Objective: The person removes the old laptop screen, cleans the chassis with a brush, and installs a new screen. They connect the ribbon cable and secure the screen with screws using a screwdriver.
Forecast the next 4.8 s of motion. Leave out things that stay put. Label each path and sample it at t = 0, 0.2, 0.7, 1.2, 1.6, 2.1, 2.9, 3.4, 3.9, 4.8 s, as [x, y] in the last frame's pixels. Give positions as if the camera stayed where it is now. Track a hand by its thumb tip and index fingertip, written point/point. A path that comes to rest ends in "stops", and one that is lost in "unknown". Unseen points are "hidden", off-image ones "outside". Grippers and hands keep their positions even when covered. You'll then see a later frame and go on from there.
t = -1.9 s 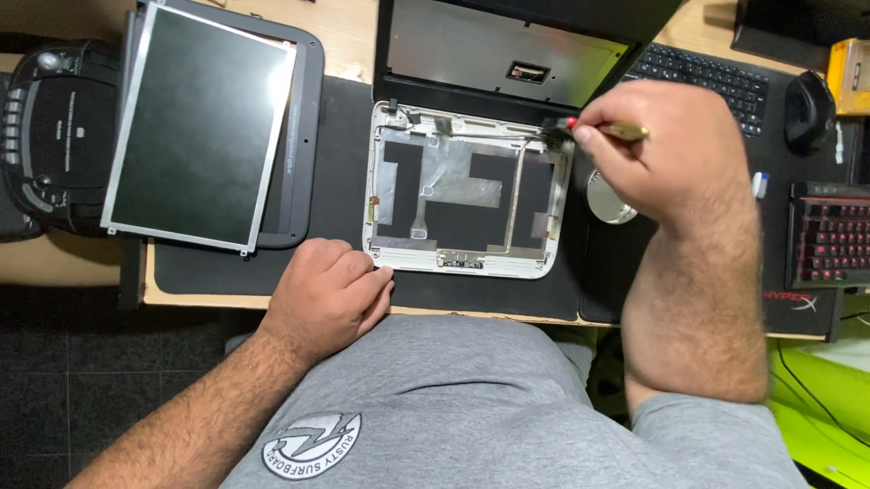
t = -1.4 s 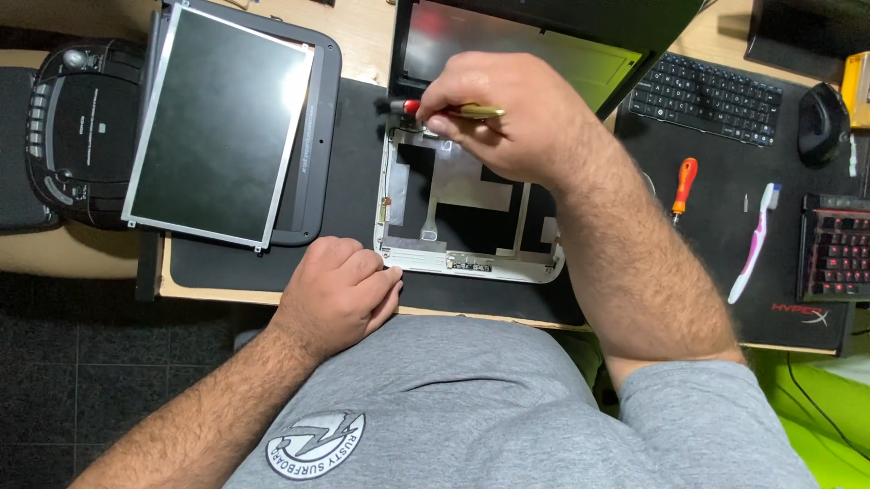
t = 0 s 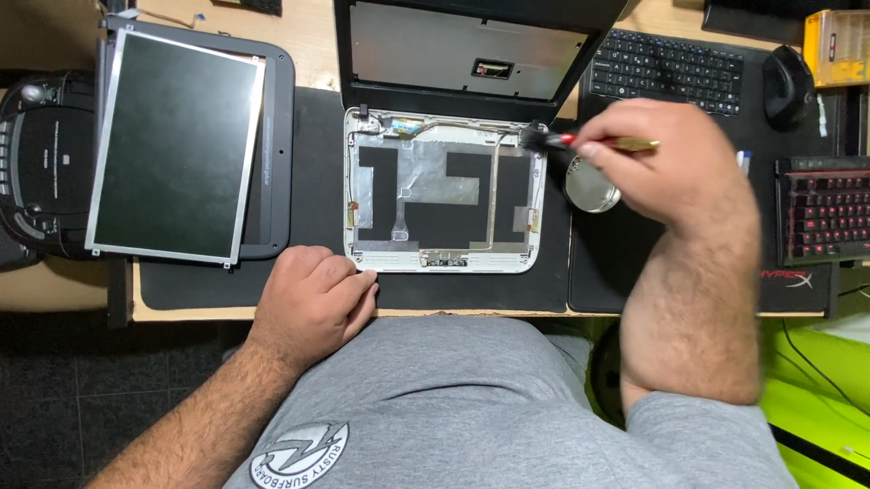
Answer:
red-handled paintbrush: [578, 141] [567, 147] [824, 185] [762, 189] [730, 226] stops
silver-framed LCD screen panel: [177, 144] [177, 144] [177, 144] [177, 144] [177, 144] [177, 144] [157, 138] [384, 227] [411, 248] [403, 233]
left hand: [374, 281]/[366, 282] [375, 283]/[370, 281] [380, 279]/[373, 274] [376, 280]/[372, 271] [370, 280]/[367, 275] [367, 282]/[362, 271] [205, 233]/[86, 122] [332, 326]/[323, 222] [396, 343]/[426, 209] outside/[422, 425]
right hand: [584, 148]/[575, 147] [575, 155]/[565, 153] [752, 234]/[765, 207] [692, 224]/[707, 188] [674, 229]/[703, 202] [434, 248]/[435, 238] [432, 251]/[429, 241] [456, 226]/[511, 116] [468, 205]/[467, 177] [474, 202]/[483, 166]

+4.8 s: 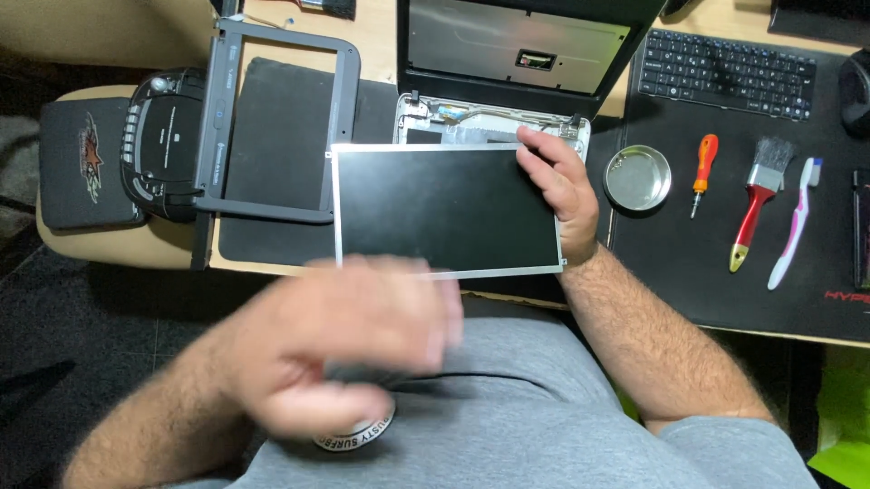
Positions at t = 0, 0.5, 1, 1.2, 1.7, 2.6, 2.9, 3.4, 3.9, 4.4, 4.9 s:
silver-framed LCD screen panel: [446, 211] [433, 231] [481, 188] [520, 100] [538, 104] [554, 114] [554, 113] [572, 109] [578, 111] stops
display ribbon cable: [484, 113] [484, 113] [484, 113] hidden hidden [452, 125] [458, 134] [469, 141] [470, 141] [469, 124] [478, 124]
left hand: [391, 402]/[438, 332] [541, 373]/[547, 250] [485, 310]/[491, 289] [426, 203]/[421, 164] [458, 126]/[466, 136] [428, 131]/[415, 125] [435, 129]/[429, 124] [460, 141]/[463, 103] [439, 130]/[445, 140] [449, 133]/[447, 107] [465, 128]/[474, 123]
right hand: [513, 185]/[523, 150] [505, 199]/[505, 168] [518, 200]/[508, 196] [550, 180]/[521, 226] [532, 199]/[529, 209] [549, 188]/[549, 199] [547, 188]/[546, 200] [545, 187]/[544, 201] [546, 188]/[552, 198] [545, 192]/[548, 201] [551, 198]/[575, 181]

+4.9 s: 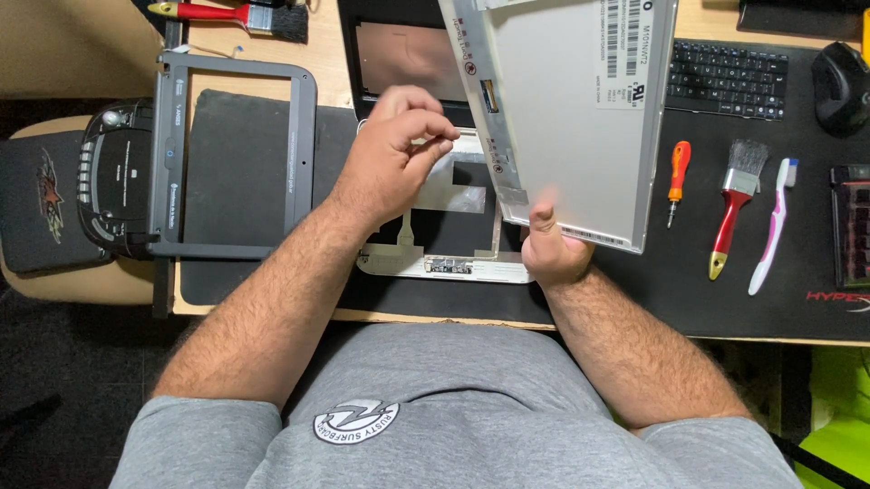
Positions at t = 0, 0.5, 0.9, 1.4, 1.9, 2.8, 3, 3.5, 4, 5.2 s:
silver-framed LCD screen panel: [564, 115] [566, 109] [597, 109] [652, 122] [622, 111] [610, 110] [606, 105] [602, 97] [611, 95] [607, 89]
display ribbon cable: [458, 136] [481, 126] [477, 92] [482, 88] [489, 100] [488, 103] [488, 102] [490, 98] stops
left hand: [445, 140]/[454, 135] [468, 123]/[472, 113] [449, 79]/[464, 87] [453, 80]/[452, 89] [454, 95]/[441, 110] [451, 104]/[428, 111] [451, 103]/[428, 111] [453, 101]/[427, 109] [449, 104]/[428, 109] [450, 102]/[435, 107]
right hand: [538, 203]/[562, 185] [548, 194]/[535, 174] [554, 201]/[558, 176] [588, 220]/[619, 198] [552, 217]/[545, 205] [542, 215]/[532, 212] [538, 209]/[529, 209] [535, 201]/[529, 206] [548, 208]/[533, 209] [547, 197]/[533, 203]

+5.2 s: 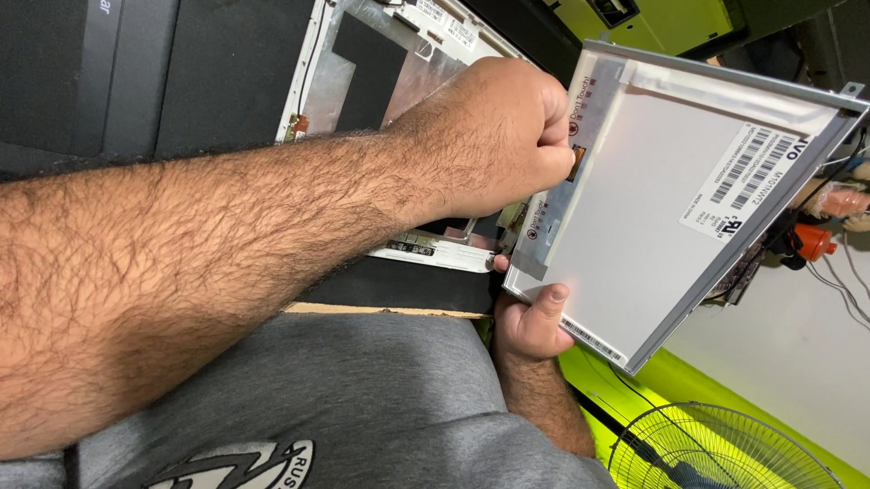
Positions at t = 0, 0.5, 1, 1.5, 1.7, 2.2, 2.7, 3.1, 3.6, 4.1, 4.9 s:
left hand: [531, 156]/[522, 168] [534, 152]/[521, 165] [527, 154]/[524, 169] [543, 144]/[524, 164] [545, 148]/[539, 172] [553, 147]/[536, 162] [543, 152]/[532, 160] [529, 153]/[530, 170] [539, 141]/[527, 163] [544, 145]/[528, 162] [557, 146]/[517, 164]
right hand: [552, 279]/[522, 265] [546, 276]/[530, 268] [545, 278]/[567, 262] [544, 276]/[564, 260] [545, 276]/[559, 259] [544, 276]/[539, 263] [543, 275]/[553, 259] [546, 274]/[527, 266] [547, 276]/[530, 269] [545, 274]/[547, 262] [540, 275]/[530, 257]

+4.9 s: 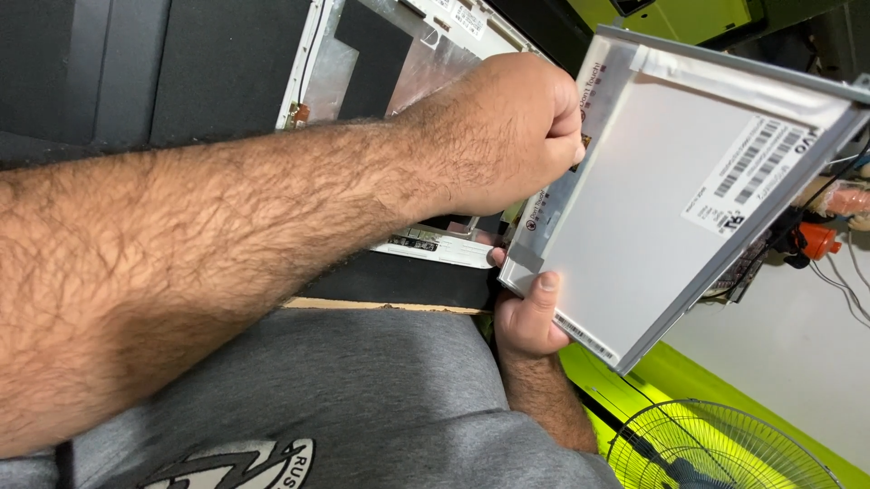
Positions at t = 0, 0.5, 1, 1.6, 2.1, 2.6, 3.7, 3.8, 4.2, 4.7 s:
silver-framed LCD screen panel: [669, 193] [677, 184] [673, 182] [671, 182] [676, 208] [675, 219] [677, 250] [675, 246] [673, 253] [649, 221]
display ribbon cable: [582, 148] [582, 148] [584, 145] [587, 142] [632, 166] [641, 182] [680, 228] [686, 227] [687, 233] [711, 226]
left hand: [563, 139]/[523, 156] [534, 154]/[520, 160] [545, 148]/[538, 165] [541, 159]/[530, 157] [579, 160]/[570, 156] [597, 182]/[609, 156] [617, 199]/[612, 175] [626, 198]/[619, 173] [636, 214]/[637, 173] [622, 174]/[665, 68]
right hand: [542, 270]/[533, 251] [561, 268]/[550, 260] [557, 268]/[531, 259] [552, 265]/[524, 255] [563, 276]/[538, 266] [575, 287]/[613, 235] [618, 301]/[635, 259] [613, 301]/[623, 261] [610, 297]/[604, 255] [571, 269]/[545, 251]

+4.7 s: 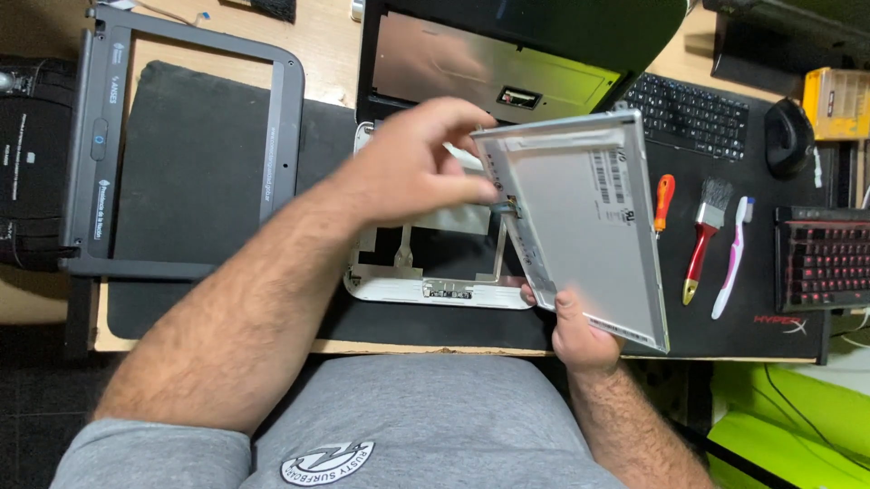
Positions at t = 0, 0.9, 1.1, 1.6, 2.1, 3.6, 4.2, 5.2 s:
silver-framed LCD screen panel: [578, 228] [478, 249] [482, 241] [468, 242] [461, 236] [462, 227] stops
display ribbon cable: [499, 208] [500, 160] stops
left hand: [488, 199]/[493, 133] [399, 170]/[407, 157] [390, 175]/[400, 154] [396, 175]/[394, 172] [396, 172]/[391, 168] [357, 161]/[379, 160] [371, 166]/[378, 167] [372, 174]/[371, 163]
right hand: [562, 291]/[538, 282] [546, 243]/[527, 227] [542, 230]/[546, 204] [549, 220]/[548, 193] [564, 214]/[551, 216] [559, 213]/[560, 208] [560, 212]/[556, 201] [538, 265]/[555, 240]

